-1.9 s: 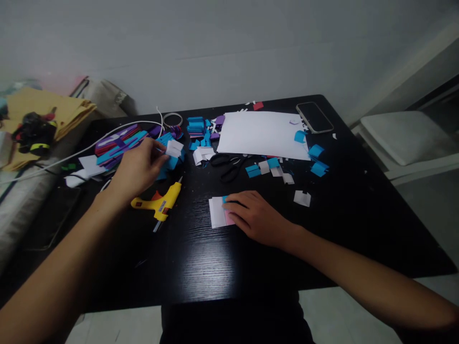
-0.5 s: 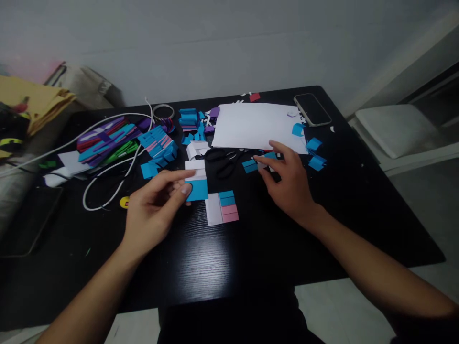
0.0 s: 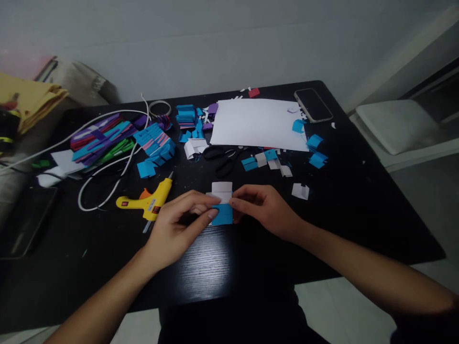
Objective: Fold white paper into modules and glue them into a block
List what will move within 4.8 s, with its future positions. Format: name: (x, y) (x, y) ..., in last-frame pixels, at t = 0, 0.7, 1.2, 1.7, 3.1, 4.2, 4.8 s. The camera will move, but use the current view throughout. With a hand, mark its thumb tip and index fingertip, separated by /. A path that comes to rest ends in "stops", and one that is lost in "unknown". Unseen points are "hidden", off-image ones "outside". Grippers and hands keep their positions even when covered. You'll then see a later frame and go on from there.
white and blue folded paper module: (222, 204) (208, 205) (215, 206) (213, 208) (215, 204) (213, 214) (207, 218)
blue, pink and white paper block: (235, 214) (223, 206) (226, 205) (223, 206) (222, 204) (220, 215) (218, 217)
left hand: (216, 211)/(220, 203) (207, 204)/(201, 202) (212, 204)/(201, 204) (210, 207)/(203, 204) (212, 223)/(222, 199) (215, 219)/(217, 208) (213, 222)/(213, 217)
right hand: (226, 205)/(228, 205) (229, 212)/(222, 211) (229, 212)/(223, 213) (230, 211)/(222, 212) (229, 212)/(218, 210) (224, 212)/(223, 197) (223, 223)/(221, 209)

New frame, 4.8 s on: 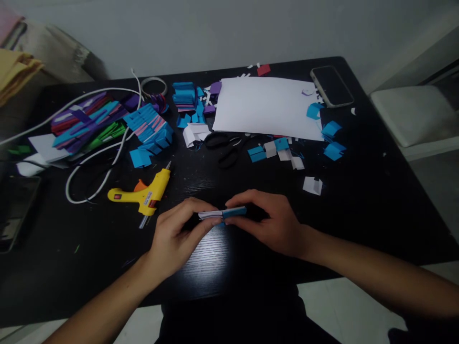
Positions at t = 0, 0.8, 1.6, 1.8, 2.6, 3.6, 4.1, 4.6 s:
blue, pink and white paper block: (223, 214) (227, 208) (220, 205) stops
left hand: (217, 220)/(217, 214) (215, 210)/(213, 216) (212, 204)/(198, 191) (210, 205)/(212, 201) (216, 208)/(214, 201) (216, 224)/(217, 207) (216, 225)/(218, 212) (212, 223)/(221, 213)
right hand: (228, 221)/(227, 207) (229, 217)/(232, 185) (228, 209)/(233, 185) (229, 210)/(237, 182) (227, 213)/(225, 199) (231, 219)/(223, 206) (233, 217)/(222, 209) (236, 212)/(225, 211)

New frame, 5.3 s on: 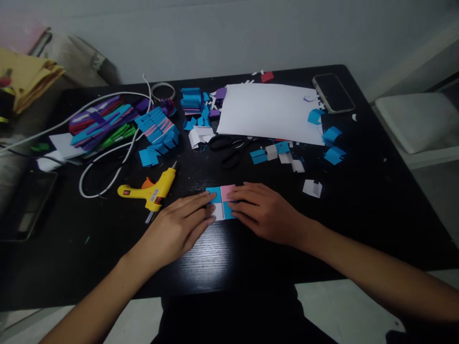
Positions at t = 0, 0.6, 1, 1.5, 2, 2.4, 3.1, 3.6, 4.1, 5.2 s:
blue, pink and white paper block: (222, 203) (220, 200) (220, 201) (220, 200) (219, 202) (217, 202) (215, 208) stops
left hand: (211, 221)/(217, 211) (208, 218)/(215, 212) (209, 220)/(214, 214) (209, 220)/(215, 214) (209, 221)/(219, 211) (210, 223)/(221, 210) (223, 246)/(223, 214) (185, 243)/(198, 235) (178, 236)/(168, 262) (204, 242)/(214, 241)
right hand: (235, 211)/(229, 209) (238, 213)/(219, 211) (238, 213)/(219, 211) (239, 213)/(219, 210) (235, 213)/(220, 205) (238, 216)/(219, 205) (196, 220)/(192, 180) (178, 213)/(181, 176) (175, 217)/(182, 174) (273, 140)/(266, 124)

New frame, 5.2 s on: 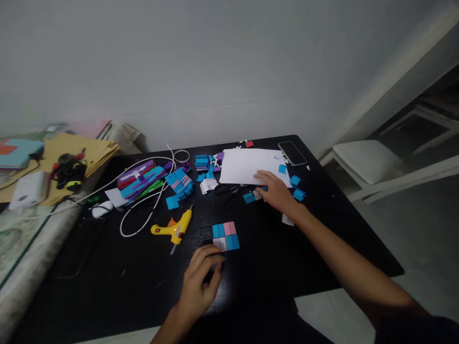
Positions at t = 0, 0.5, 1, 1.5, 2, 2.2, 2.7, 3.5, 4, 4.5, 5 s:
blue, pink and white paper block: (226, 236) (226, 236) (226, 236) (226, 236) (225, 237) (225, 236) (219, 216) (215, 209) stops
white paper sheet: (253, 166) (254, 161) (252, 158) (243, 160) (264, 141) (323, 87) (284, 183) (275, 243) (245, 241) (243, 263) (240, 280)
white paper sheet: hidden hidden hidden (241, 171) (247, 157) stops
left hand: (217, 264)/(224, 261) (219, 261)/(227, 252) (218, 261)/(227, 251) (218, 261)/(227, 252) (220, 260)/(227, 248) (222, 259)/(228, 244) (224, 238)/(225, 222) (247, 239)/(250, 230) (215, 237)/(215, 232) (209, 250)/(212, 244) (195, 260)/(210, 254)
right hand: (257, 187)/(252, 177) (256, 176)/(249, 174) (260, 166)/(255, 161) (255, 170)/(256, 166) (285, 138)/(290, 134) (361, 106)/(372, 102) (310, 160)/(308, 159) (279, 204)/(278, 200) (265, 224)/(264, 212) (263, 228)/(263, 227) (256, 234)/(249, 218)

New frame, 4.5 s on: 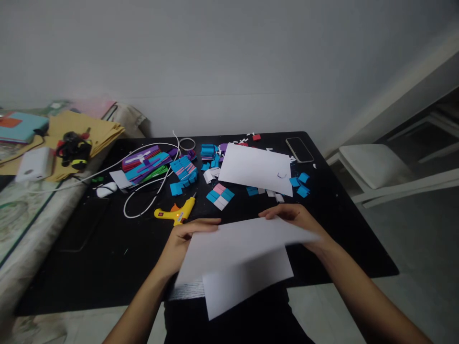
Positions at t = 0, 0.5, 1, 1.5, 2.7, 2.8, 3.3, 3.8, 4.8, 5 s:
white paper sheet: (244, 250) (239, 266) (223, 233) (214, 187) (214, 189) (214, 189) (214, 202) (214, 212) (217, 202) (219, 210)
left hand: (212, 235)/(214, 230) (197, 244)/(212, 240) (229, 222)/(231, 197) (212, 172)/(204, 158) (218, 180)/(200, 156) (218, 180)/(200, 156) (196, 166)/(194, 161) unknown
right hand: (266, 218)/(266, 218) (259, 224)/(252, 209) (233, 209)/(227, 197) (241, 164)/(244, 158) (241, 168)/(238, 155) (241, 169)/(239, 155) (239, 173)/(235, 159) (237, 174)/(234, 162) (246, 163)/(240, 155) (247, 161)/(241, 153)

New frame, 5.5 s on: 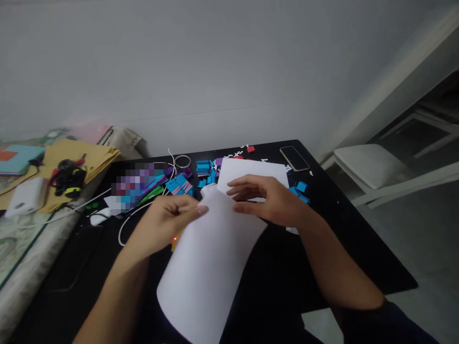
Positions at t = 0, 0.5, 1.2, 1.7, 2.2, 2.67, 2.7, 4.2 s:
white paper sheet: (209, 260) (226, 218) (223, 215) (214, 217) (216, 223) (216, 224) (216, 224) (206, 214)
left hand: (207, 208)/(199, 221) (193, 207)/(187, 214) (198, 194)/(194, 195) (210, 203)/(205, 188) (210, 207)/(208, 191) (210, 209)/(209, 191) (210, 209)/(209, 191) (173, 188)/(173, 192)
right hand: (230, 212)/(225, 191) (247, 179)/(249, 181) (230, 192)/(231, 183) (228, 198)/(222, 183) (230, 199)/(218, 192) (230, 200)/(216, 192) (230, 200)/(216, 191) (238, 189)/(242, 177)

